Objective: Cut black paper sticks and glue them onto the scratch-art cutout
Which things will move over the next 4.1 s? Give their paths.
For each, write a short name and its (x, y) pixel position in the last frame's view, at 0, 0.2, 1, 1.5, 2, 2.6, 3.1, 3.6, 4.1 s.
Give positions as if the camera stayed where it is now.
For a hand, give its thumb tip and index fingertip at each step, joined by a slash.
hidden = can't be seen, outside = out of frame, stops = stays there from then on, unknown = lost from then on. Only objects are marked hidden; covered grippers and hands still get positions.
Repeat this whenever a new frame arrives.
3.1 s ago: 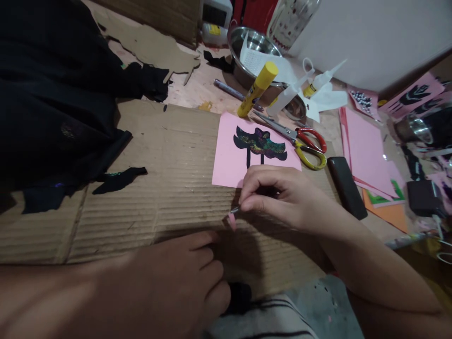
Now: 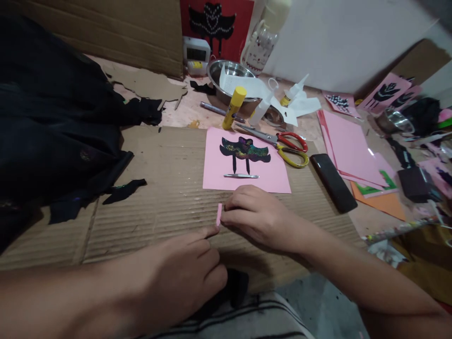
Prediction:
black fabric scrap: (234, 286) (234, 286) (226, 256) (241, 253) (226, 268) (270, 289) (239, 319) (245, 275) (235, 268)
left hand: (204, 280)/(209, 279) (206, 276)/(210, 279) (226, 268)/(216, 269) (239, 272)/(225, 231) (231, 285)/(232, 233) (224, 338)/outside (236, 289)/(240, 253) (222, 266)/(236, 243) (214, 262)/(241, 230)
right hand: (227, 217)/(220, 222) (236, 201)/(232, 203) (246, 274)/(241, 208) (245, 253)/(252, 275) (237, 327)/(220, 305) (282, 288)/(273, 292) outside (269, 258)/(250, 244) (237, 330)/(228, 264)

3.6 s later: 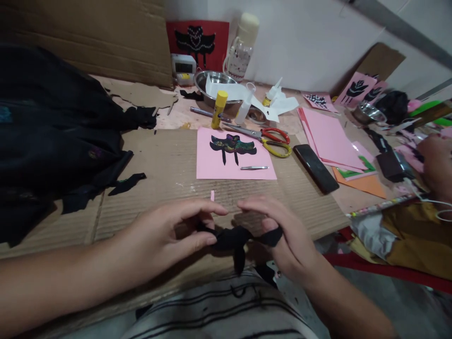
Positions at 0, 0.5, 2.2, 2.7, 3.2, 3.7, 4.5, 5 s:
black fabric scrap: (235, 240) (225, 231) (219, 212) (221, 237) (229, 255) (219, 226) (214, 211) (214, 208)
left hand: (215, 235)/(226, 217) (208, 230)/(227, 198) unknown
right hand: (255, 224)/(236, 211) (224, 263)/(215, 218) (221, 210)/(231, 203) (225, 254)/(219, 236) (225, 227)/(222, 238) (215, 191)/(213, 195) (205, 186)/(207, 190) (207, 181)/(202, 179)

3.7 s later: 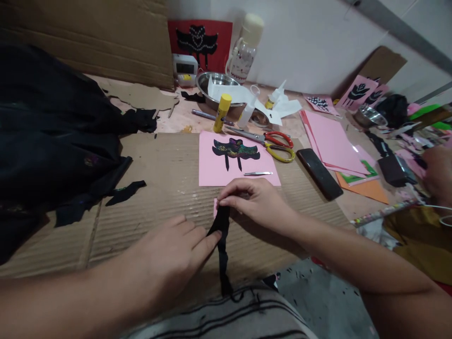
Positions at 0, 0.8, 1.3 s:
black fabric scrap: (222, 235) (216, 218) (217, 215)
left hand: (193, 257)/(220, 238) (207, 232)/(214, 230) (212, 242)/(216, 226)
right hand: (218, 200)/(216, 204) (208, 194)/(210, 197) (210, 188)/(204, 186)

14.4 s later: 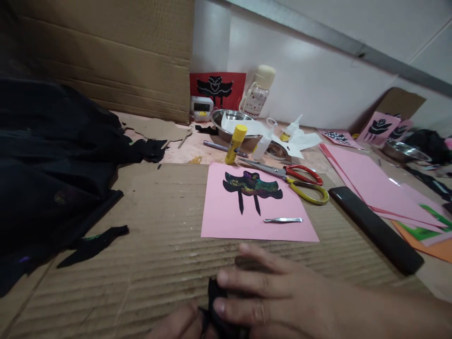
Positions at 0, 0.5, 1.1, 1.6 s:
black fabric scrap: (215, 311) (224, 300) (235, 322) (230, 273)
right hand: outside outside/(250, 316) outside/(216, 292) unknown

